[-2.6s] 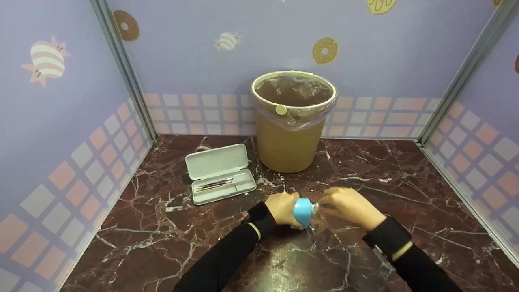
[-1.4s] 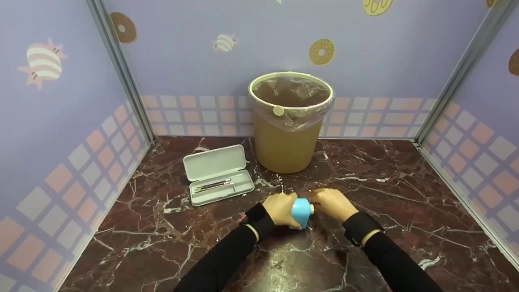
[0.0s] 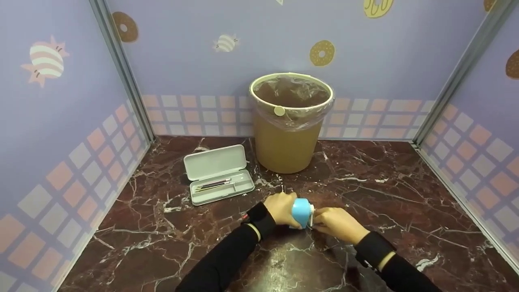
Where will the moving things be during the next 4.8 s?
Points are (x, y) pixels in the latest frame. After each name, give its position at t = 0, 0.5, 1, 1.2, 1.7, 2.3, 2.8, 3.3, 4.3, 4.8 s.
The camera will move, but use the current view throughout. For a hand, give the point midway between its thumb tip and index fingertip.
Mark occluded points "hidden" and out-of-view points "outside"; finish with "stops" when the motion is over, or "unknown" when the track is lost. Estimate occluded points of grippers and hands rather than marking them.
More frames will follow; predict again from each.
blue hand-crank pencil sharpener: (301, 212) (301, 211) (301, 212) (301, 211) (301, 211) (302, 212) (301, 211) (301, 210) (313, 204) (313, 205)
left hand: (294, 212) (294, 212) (294, 212) (295, 212) (295, 212) (294, 212) (294, 212) (295, 211) (308, 204) (309, 201)
right hand: (312, 224) (316, 208) (311, 193) (310, 194) (311, 207) (310, 214) (310, 219) (310, 215) (314, 201) (315, 202)

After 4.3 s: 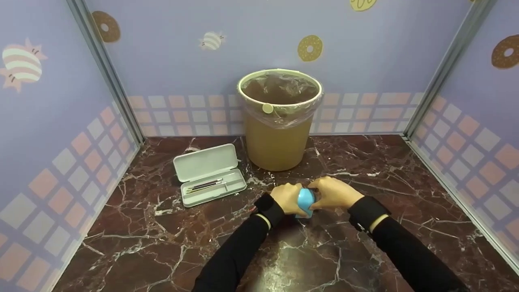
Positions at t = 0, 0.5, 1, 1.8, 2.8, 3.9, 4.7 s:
left hand: (300, 201) (302, 198) (281, 198) (278, 197) (276, 197) (273, 196) (272, 197)

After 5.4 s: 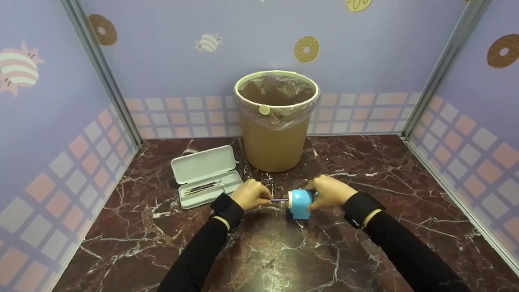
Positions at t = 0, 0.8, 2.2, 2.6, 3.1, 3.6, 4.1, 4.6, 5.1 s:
dark pencil: (275, 200) (250, 199) (281, 175) (285, 171) (286, 167) (282, 168) (270, 181) (267, 187) (262, 188)
left hand: (269, 198) (241, 199) (276, 183) (280, 177) (283, 174) (279, 176) (268, 178) (264, 185) (251, 189)
right hand: (305, 200) (307, 201) (292, 179) (286, 170) (282, 166) (277, 169) (274, 177) (272, 181) (271, 181)

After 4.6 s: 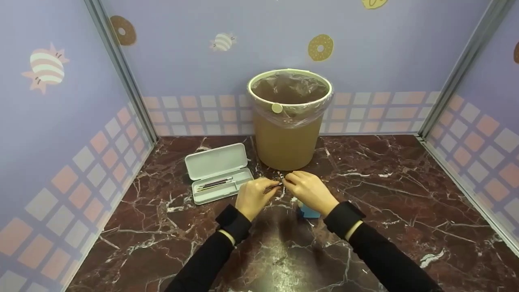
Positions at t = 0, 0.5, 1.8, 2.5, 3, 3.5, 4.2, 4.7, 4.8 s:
dark pencil: (278, 185) (274, 186) (232, 178) (220, 179) stops
left hand: (276, 183) (263, 186) (193, 186) (201, 189) (200, 189) (200, 189) (201, 189) (204, 185) (210, 184)
right hand: (283, 179) (283, 179) (249, 171) (235, 173) (234, 173) (233, 174) (235, 173) (239, 169) (241, 170)

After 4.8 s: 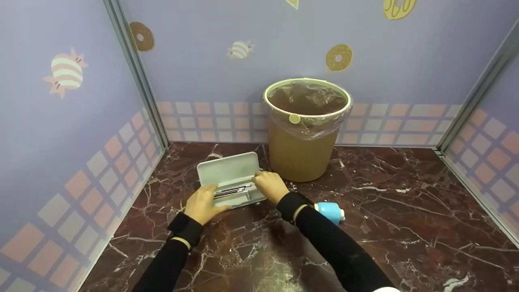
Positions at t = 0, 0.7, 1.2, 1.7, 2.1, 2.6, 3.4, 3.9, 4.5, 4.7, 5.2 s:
blue hand-crank pencil sharpener: (328, 213) (328, 213) (328, 217) (326, 215) (321, 206) (317, 204) (314, 212) (313, 210) (312, 210) (312, 211) (307, 213)
left hand: (222, 194) (275, 207) (292, 218) (301, 217) (308, 208) (308, 205) (302, 213) (300, 210) (307, 214) (305, 213) (300, 211)
right hand: (254, 180) (296, 200) (318, 210) (320, 209) (319, 199) (314, 200) (310, 204) (310, 204) (307, 206) (307, 208) (308, 213)

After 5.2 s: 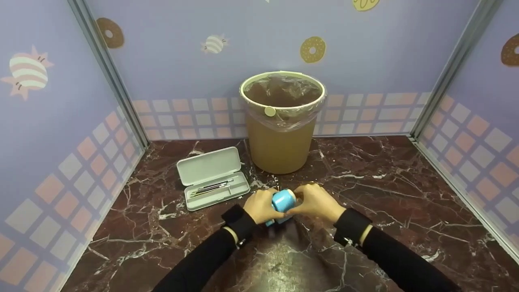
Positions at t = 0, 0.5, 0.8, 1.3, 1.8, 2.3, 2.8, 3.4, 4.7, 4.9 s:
translucent blue shavings drawer: hidden hidden hidden hidden hidden hidden hidden (302, 218) (332, 162) (340, 132)
right hand: (288, 203) (290, 212) (287, 213) (286, 211) (287, 214) (288, 214) (288, 214) (294, 212) (335, 158) (342, 131)

